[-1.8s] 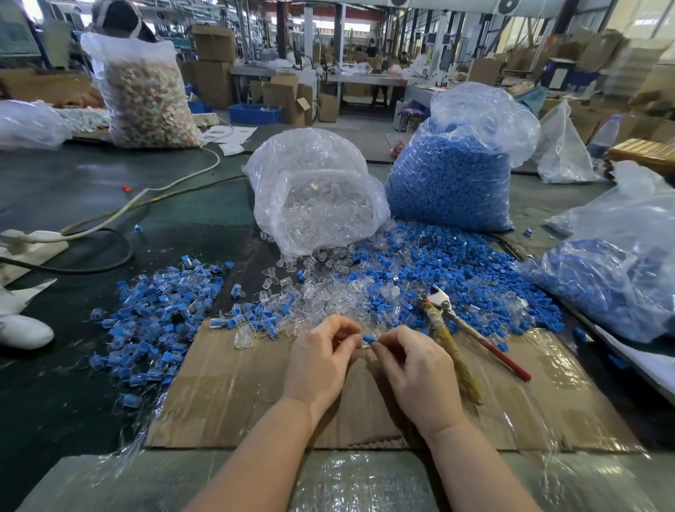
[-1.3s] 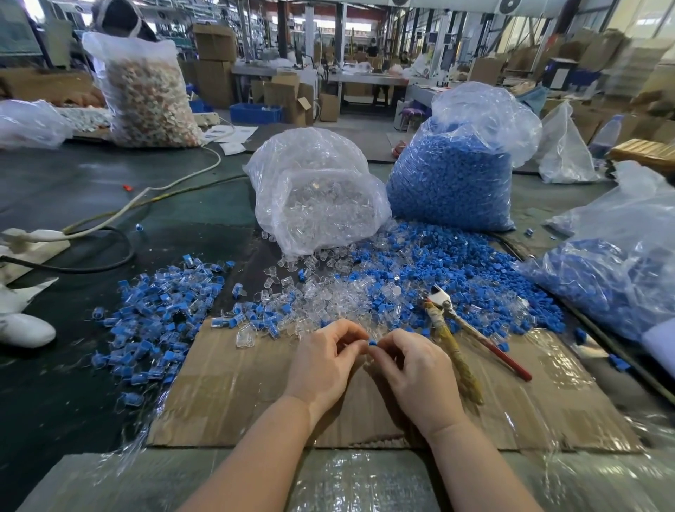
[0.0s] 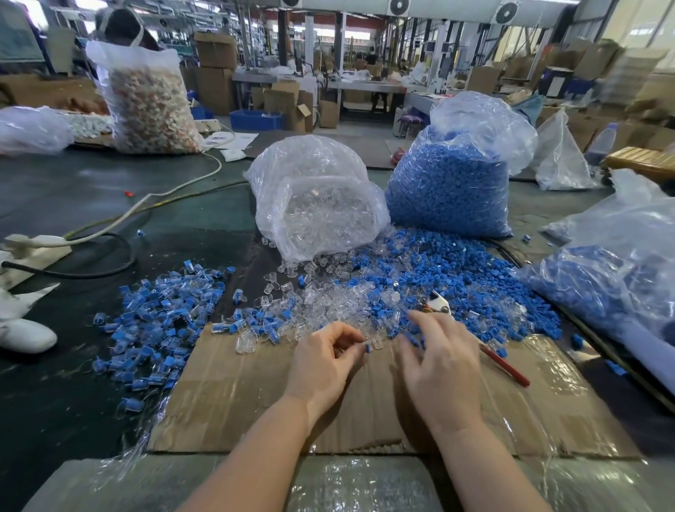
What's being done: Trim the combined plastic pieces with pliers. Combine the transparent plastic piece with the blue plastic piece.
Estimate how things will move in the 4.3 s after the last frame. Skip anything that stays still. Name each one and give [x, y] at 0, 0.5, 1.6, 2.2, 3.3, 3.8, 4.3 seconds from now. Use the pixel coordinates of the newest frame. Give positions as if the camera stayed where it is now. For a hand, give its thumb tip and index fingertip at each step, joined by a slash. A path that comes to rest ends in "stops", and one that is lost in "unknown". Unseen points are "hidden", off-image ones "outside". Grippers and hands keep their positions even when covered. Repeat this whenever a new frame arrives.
pliers with red and yellow handles: [469, 338] [458, 339] [386, 352] [389, 355] [482, 331] [478, 328] [483, 338]
transparent plastic piece: [364, 345] [357, 326] [333, 309] [335, 310] hidden hidden hidden
blue plastic piece: [367, 347] [362, 327] [338, 307] [339, 309] hidden hidden hidden
left hand: [365, 345]/[367, 344] [358, 325]/[360, 323] [331, 304]/[332, 301] [333, 308]/[335, 304] [316, 317]/[316, 306] [370, 336]/[374, 321] [374, 342]/[377, 323]
right hand: [398, 337]/[409, 315] [443, 343]/[471, 336] [398, 381]/[365, 366] [374, 371]/[362, 353] [463, 342]/[474, 313] [445, 331]/[451, 305] [401, 329]/[400, 325]

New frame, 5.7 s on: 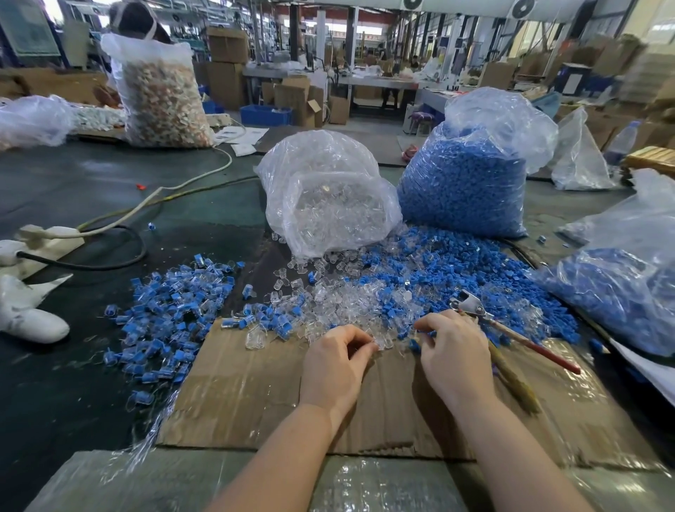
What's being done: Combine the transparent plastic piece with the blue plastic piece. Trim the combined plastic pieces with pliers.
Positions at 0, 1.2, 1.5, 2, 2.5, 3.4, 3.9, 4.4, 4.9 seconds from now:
pliers with red and yellow handles: [503, 341] [503, 341] [503, 341] [503, 341] [503, 341] [503, 341] [497, 338] [463, 327] [407, 352]
transparent plastic piece: [374, 344] [374, 345] [372, 344] [373, 345] [374, 348] [375, 342] [370, 330] [364, 311] [354, 307]
blue plastic piece: hidden [383, 340] [380, 342] [379, 345] [380, 348] [378, 344] [373, 331] [368, 311] [359, 305]
left hand: [376, 341]/[377, 343] [368, 340]/[374, 338] [369, 340]/[379, 334] [371, 344]/[381, 340] [371, 344]/[381, 338] [373, 341]/[375, 337] [371, 329]/[371, 324] [365, 315]/[364, 309] [353, 308]/[355, 306]
right hand: [422, 328]/[415, 323] [387, 345]/[386, 345] [384, 346]/[387, 351] [376, 351]/[383, 353] [370, 357]/[367, 334] [463, 329]/[502, 310] [476, 345]/[517, 342] [440, 321]/[457, 341] [394, 360]/[396, 366]

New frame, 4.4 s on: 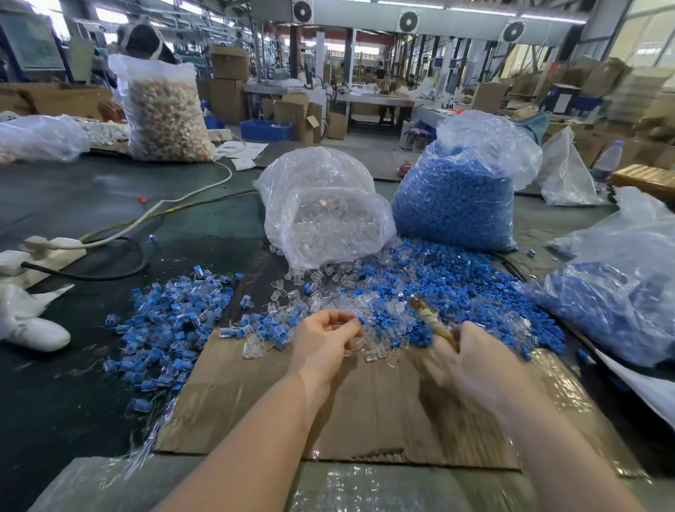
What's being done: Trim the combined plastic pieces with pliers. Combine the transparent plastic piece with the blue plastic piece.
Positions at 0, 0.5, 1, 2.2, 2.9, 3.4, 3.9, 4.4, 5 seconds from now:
pliers with red and yellow handles: [446, 334] [394, 356] [395, 355] [459, 350] [465, 354] stops
left hand: [359, 324]/[358, 319] [347, 318]/[349, 316] [347, 316]/[347, 314] [258, 297]/[266, 291] [361, 340]/[366, 327] [372, 347]/[374, 326] [373, 353]/[377, 337] [362, 346]/[370, 341] [359, 349]/[366, 341]
right hand: [431, 331]/[447, 350] [386, 368]/[388, 374] [400, 386]/[386, 374] [433, 351]/[469, 323] [431, 339]/[419, 321] [416, 331]/[410, 331] [382, 349]/[382, 349] [386, 352]/[379, 346] [374, 350]/[380, 359]

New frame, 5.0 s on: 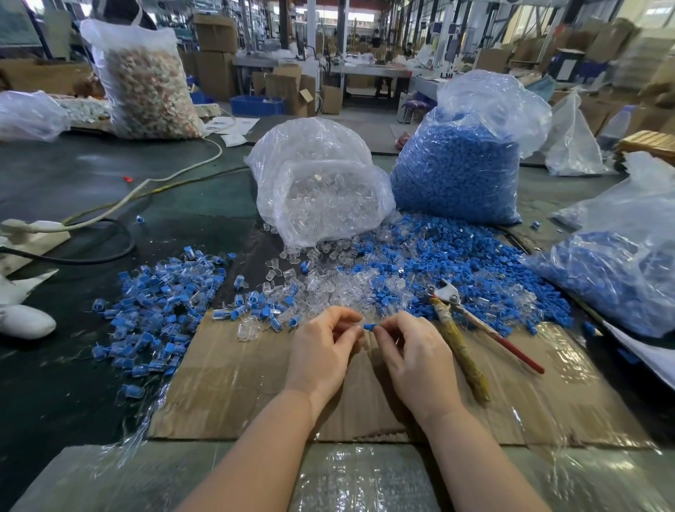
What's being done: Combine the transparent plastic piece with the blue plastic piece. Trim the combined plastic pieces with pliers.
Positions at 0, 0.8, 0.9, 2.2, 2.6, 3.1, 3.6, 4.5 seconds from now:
pliers with red and yellow handles: [470, 330] [470, 330] [470, 330] [462, 323] [389, 328] [383, 332] [382, 332] [388, 324]
transparent plastic piece: [361, 326] [364, 330] [363, 331] [356, 317] [337, 292] [331, 289] stops
blue plastic piece: [369, 327] [368, 330] [369, 331] [360, 318] [342, 291] [335, 287] [335, 289] hidden
left hand: [359, 327]/[367, 319] [361, 330]/[368, 326] [361, 330]/[368, 326] [354, 318]/[356, 315] [336, 296]/[338, 294] [325, 291]/[327, 290] [327, 295]/[329, 292] [326, 288]/[328, 284]
right hand: [375, 329]/[382, 338] [368, 338]/[363, 321] [368, 338]/[363, 322] [453, 325]/[482, 330] [384, 327]/[395, 350] [396, 372]/[374, 358] [390, 367]/[355, 334] [399, 378]/[368, 319]

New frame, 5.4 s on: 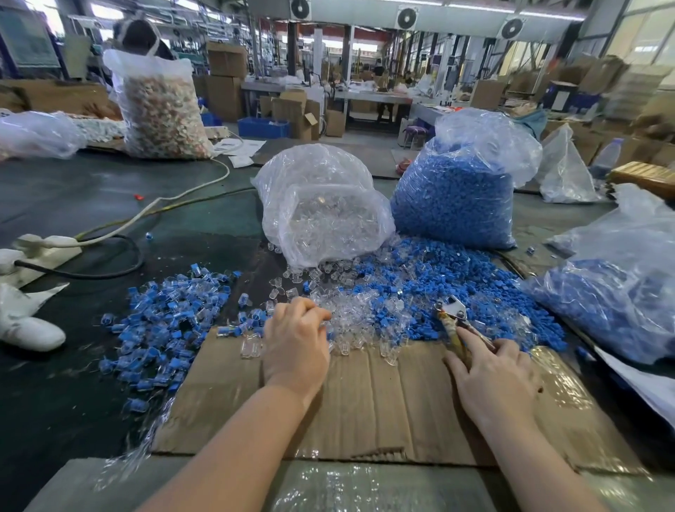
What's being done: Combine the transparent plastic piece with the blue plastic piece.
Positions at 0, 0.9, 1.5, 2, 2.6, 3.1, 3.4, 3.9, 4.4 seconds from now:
transparent plastic piece: hidden hidden [371, 358] [361, 344] [359, 346] [358, 344] [359, 343] [359, 345] [358, 350]
blue plastic piece: hidden hidden [386, 343] [375, 342] [375, 344] [371, 342] [369, 342] [367, 344] [363, 351]
left hand: [326, 321]/[328, 307] [394, 360]/[398, 345] [380, 361]/[376, 346] [355, 339]/[367, 330] [359, 345]/[366, 336] [361, 348]/[360, 331] [359, 346]/[363, 339] [355, 346]/[362, 341] [358, 350]/[362, 344]
right hand: [447, 346]/[463, 320] [414, 326]/[417, 330] [392, 341]/[392, 343] [381, 343]/[380, 344] [380, 344]/[381, 348] [376, 343]/[378, 346] [375, 343]/[378, 349] [373, 345]/[376, 351] [364, 356]/[372, 362]

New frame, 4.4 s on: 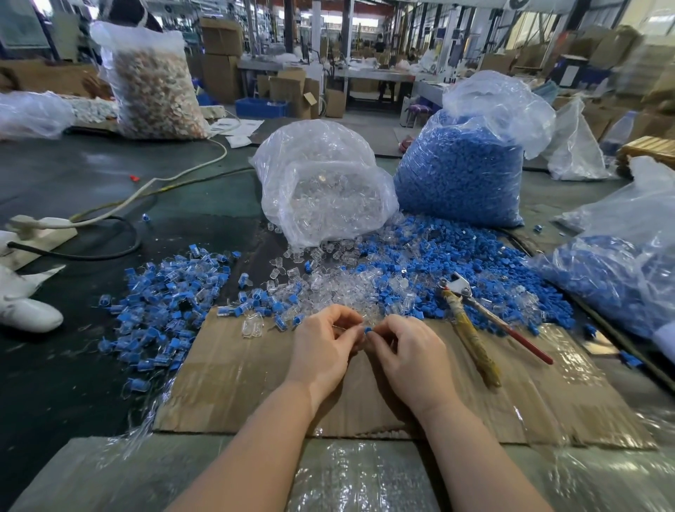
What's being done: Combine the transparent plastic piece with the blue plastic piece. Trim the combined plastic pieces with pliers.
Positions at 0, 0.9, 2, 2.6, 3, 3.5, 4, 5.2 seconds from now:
pliers with red and yellow handles: [480, 321] [480, 321] [480, 321] [480, 321] [480, 321] [472, 315] [404, 314] [398, 333]
transparent plastic piece: [362, 328] [363, 327] [364, 326] [364, 327] [364, 327] [357, 316] [348, 301] [346, 299]
blue plastic piece: [367, 329] [368, 328] [368, 327] [368, 328] [368, 328] [361, 317] [352, 300] [350, 298]
left hand: [362, 329]/[366, 322] [363, 327]/[369, 318] [363, 327]/[370, 318] [363, 328]/[370, 319] [364, 327]/[368, 319] [356, 318]/[360, 310] [348, 303]/[348, 297] [344, 302]/[343, 295]
right hand: [369, 334]/[376, 340] [363, 337]/[360, 317] [365, 333]/[361, 319] [366, 331]/[362, 323] [362, 333]/[362, 320] [456, 321]/[501, 304] [396, 311]/[412, 339] [400, 352]/[377, 344]

